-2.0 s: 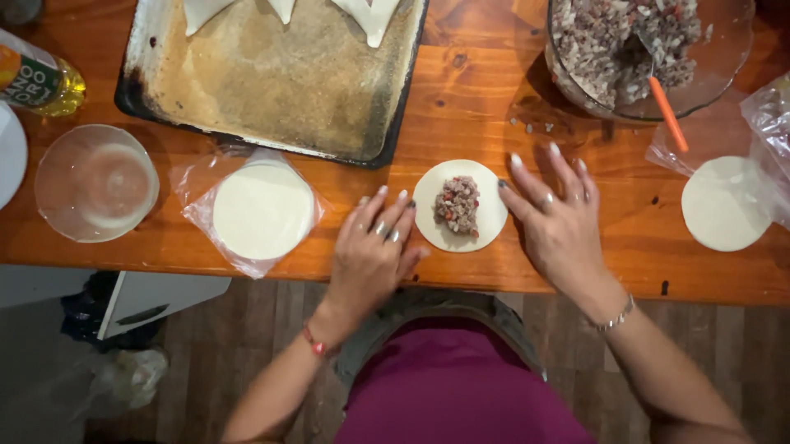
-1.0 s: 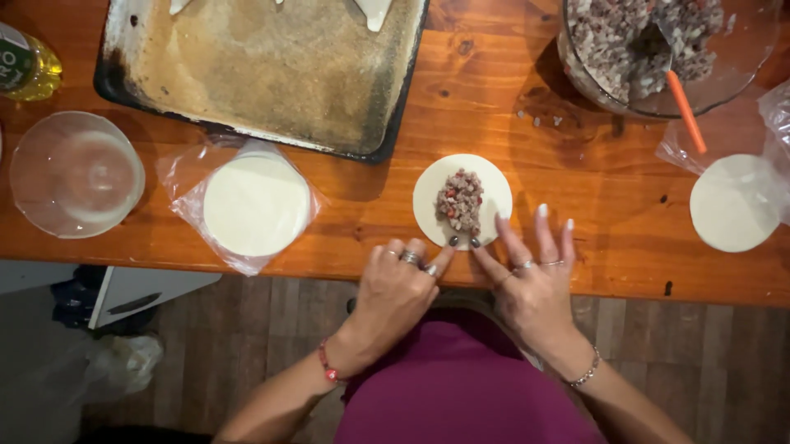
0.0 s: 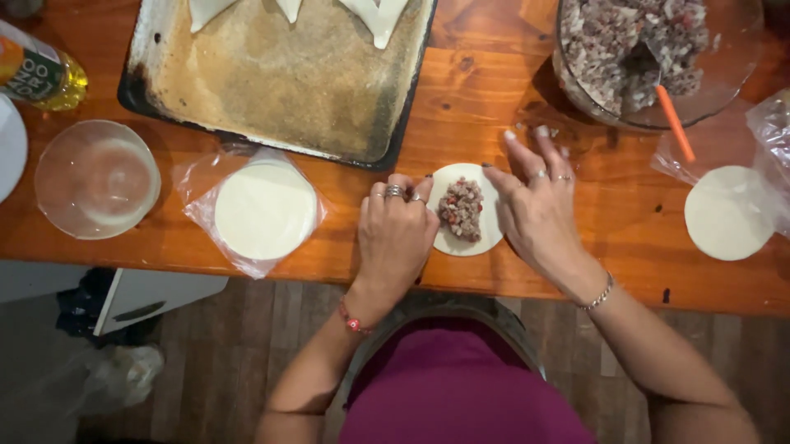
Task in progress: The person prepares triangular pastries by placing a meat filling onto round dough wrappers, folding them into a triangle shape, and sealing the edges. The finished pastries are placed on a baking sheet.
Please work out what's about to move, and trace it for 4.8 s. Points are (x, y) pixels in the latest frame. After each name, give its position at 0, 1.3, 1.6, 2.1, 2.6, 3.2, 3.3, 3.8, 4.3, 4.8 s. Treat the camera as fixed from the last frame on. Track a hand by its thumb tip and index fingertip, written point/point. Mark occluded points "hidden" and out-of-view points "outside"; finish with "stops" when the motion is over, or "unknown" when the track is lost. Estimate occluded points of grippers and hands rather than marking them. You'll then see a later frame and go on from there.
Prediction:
meat-filled dough pastry: (464, 210) (465, 212) (464, 212) (462, 211) (465, 212) (462, 211) (461, 210) (452, 215) (443, 216) (451, 216)
left hand: (426, 210)/(428, 183) (439, 194)/(423, 197) (443, 194)/(433, 189) (437, 189)/(435, 181) (447, 190)/(448, 181) (430, 205)/(427, 192) (430, 205)/(429, 183) (428, 217)/(421, 166) (425, 216)/(414, 164) (432, 206)/(421, 154)
right hand: (506, 193)/(486, 172) (466, 245)/(473, 181) (464, 235)/(476, 175) (493, 200)/(467, 190) (487, 180)/(481, 166) (486, 186)/(488, 178) (483, 189)/(483, 177) (460, 208)/(458, 191) (448, 213)/(438, 176) (463, 232)/(453, 204)

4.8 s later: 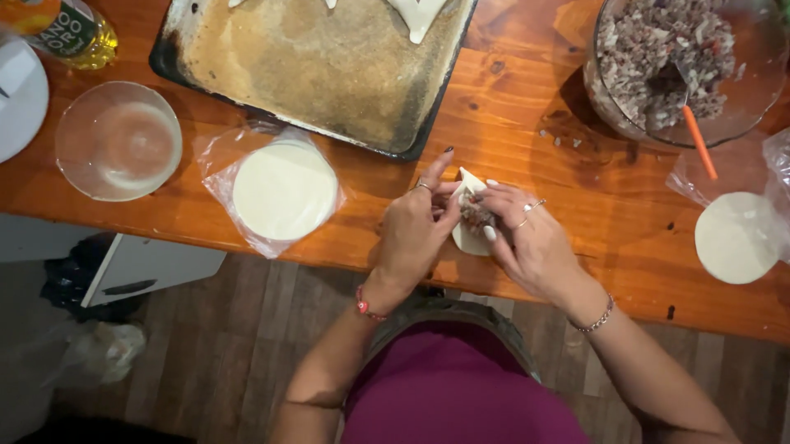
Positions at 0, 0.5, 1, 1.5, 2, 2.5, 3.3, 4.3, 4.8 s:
meat-filled dough pastry: (473, 213) (479, 214) (479, 215) (481, 215) (488, 217) stops
left hand: (455, 203)/(450, 149) (462, 189)/(464, 139) (460, 184)/(473, 138) (454, 191)/(470, 151) (466, 199)/(467, 149) (475, 235)/(473, 196) (485, 259)/(467, 225) (492, 257)/(484, 227) (490, 245)/(484, 235)
right hand: (485, 230)/(478, 202) (489, 238)/(487, 209) (489, 245)/(483, 206) (505, 235)/(495, 198) (495, 240)/(503, 199) (498, 216)/(502, 193) (521, 240)/(513, 214) (517, 243)/(519, 243) (506, 245)/(508, 238)

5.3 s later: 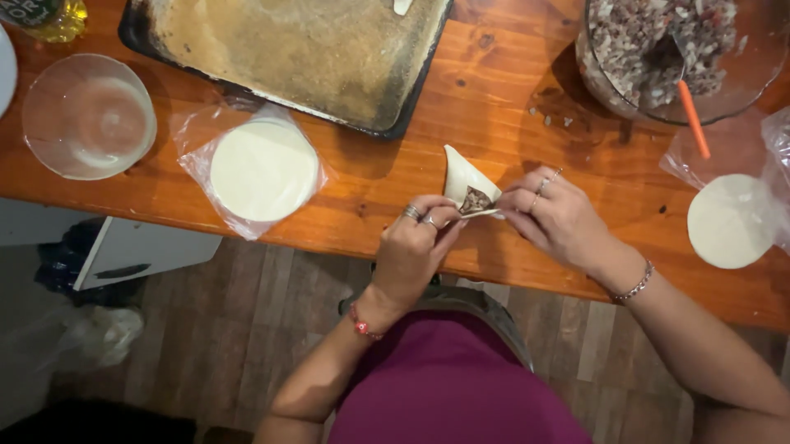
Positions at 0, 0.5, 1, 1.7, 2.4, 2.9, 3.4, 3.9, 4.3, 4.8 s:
meat-filled dough pastry: (472, 189) (470, 190) (469, 184) (468, 184) (467, 188) (464, 186) (476, 195) (347, 72) outside outside
left hand: (460, 221)/(458, 218) (462, 228)/(452, 209) (454, 210)/(447, 214) (446, 216)/(426, 200) (441, 218)/(423, 198) (452, 206)/(440, 190) (455, 223)/(447, 205) (319, 225)/(318, 203) (244, 245)/(246, 231) (222, 243)/(222, 228)
right hand: (499, 212)/(501, 206) (497, 212)/(500, 204) (496, 201)/(504, 194) (499, 204)/(511, 176) (501, 204)/(511, 176) (478, 204)/(480, 171) (476, 229)/(480, 184) (351, 87)/(352, 49) outside outside

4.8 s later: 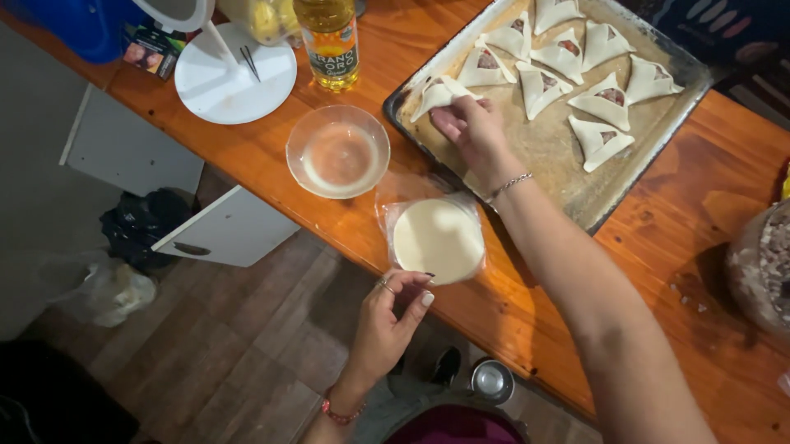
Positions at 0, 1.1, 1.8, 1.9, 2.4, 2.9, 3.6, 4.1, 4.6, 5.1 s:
stack of round dough wrappers: (437, 241) (437, 241) (447, 251) (452, 255) (449, 267) (449, 266) (439, 259) (457, 268) (486, 268) (508, 317)
clear plastic separator sheets: hidden hidden hidden hidden (450, 258) (506, 290) hidden hidden hidden hidden
left hand: (428, 296)/(427, 282) (419, 258)/(415, 243) (414, 244)/(401, 246) (418, 243)/(408, 248) (440, 249)/(435, 248) (444, 252)/(439, 250) (401, 250)/(375, 256) (429, 274)/(432, 282) (473, 283)/(478, 298) (476, 291)/(474, 310)
right hand: (454, 97)/(455, 100) (521, 261)/(518, 244) (530, 333)/(535, 319) (509, 326)/(511, 311) (464, 299)/(486, 247) (499, 302)/(513, 302) (467, 314)/(482, 327) (446, 318)/(462, 269) (482, 316)/(486, 302) (568, 328)/(571, 337)

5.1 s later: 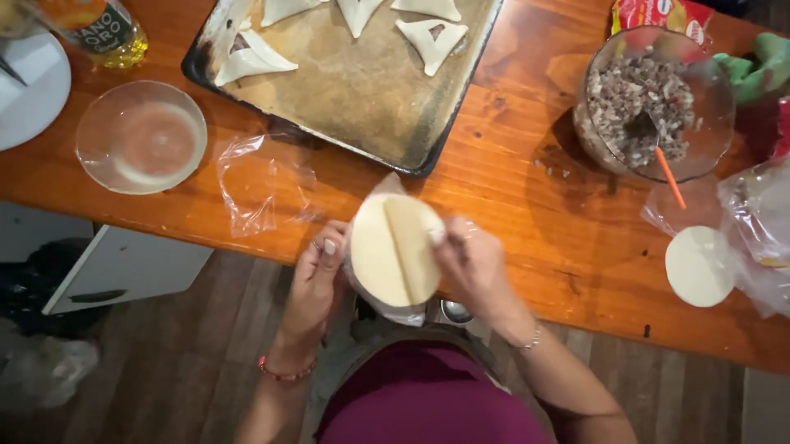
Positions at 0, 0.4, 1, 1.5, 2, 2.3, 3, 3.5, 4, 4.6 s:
round dough wrapper: (413, 249) (549, 145) (504, 144) stops
round dough wrapper: hidden hidden hidden hidden hidden hidden (460, 258) (585, 235) stops
stack of round dough wrappers: (379, 250) (385, 230) (373, 220) (376, 243) (388, 233) (400, 232) (420, 250) (424, 242) (417, 237) (417, 235)
left hand: (328, 239)/(337, 257) (331, 229)/(354, 234) (353, 239)/(352, 244) (368, 259)/(341, 206) (360, 249)/(356, 267) (379, 245)/(392, 259) (375, 246)/(387, 262) (383, 239)/(389, 254) (374, 245)/(395, 267) (411, 252)/(400, 251)
right hand: (434, 240)/(442, 246) (562, 151)/(562, 147) (354, 273)/(364, 234) (432, 186)/(437, 199) (382, 287)/(397, 269) (383, 292)/(408, 268) (495, 252)/(487, 264) (542, 257)/(583, 248) (384, 301)/(418, 264) (426, 260)/(424, 271)

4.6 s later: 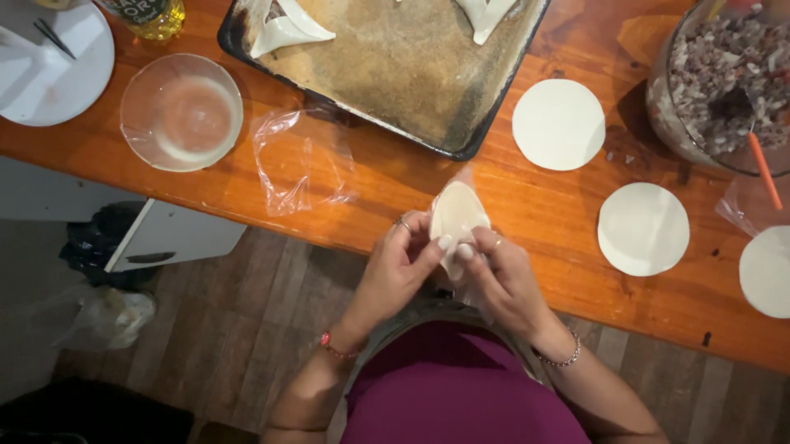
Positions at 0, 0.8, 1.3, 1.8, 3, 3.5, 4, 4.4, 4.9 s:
stack of round dough wrappers: (458, 226) (487, 218) (494, 216) (488, 220) (500, 231) (587, 205) (558, 208) (533, 209) (571, 224)
clear plastic separator sheets: hidden (698, 255) (575, 262) (561, 248) (692, 324) outside outside stops
orange-handled spoon: (759, 154) (759, 154) (759, 154) (759, 154) (759, 154) (759, 154) (759, 154) (759, 154) outside
left hand: (450, 243)/(439, 240) (515, 241)/(515, 251) (515, 254)/(508, 254) (503, 276)/(501, 249) (487, 213)/(478, 182) (539, 208)/(540, 206) (545, 287)/(547, 238) (517, 306)/(526, 238) (534, 327)/(549, 284)
right hand: (466, 251)/(463, 261) (715, 291)/(743, 306) (530, 265)/(533, 240) (532, 230)/(538, 217) (655, 336)/(652, 331) outside outside (665, 260)/(693, 241) outside

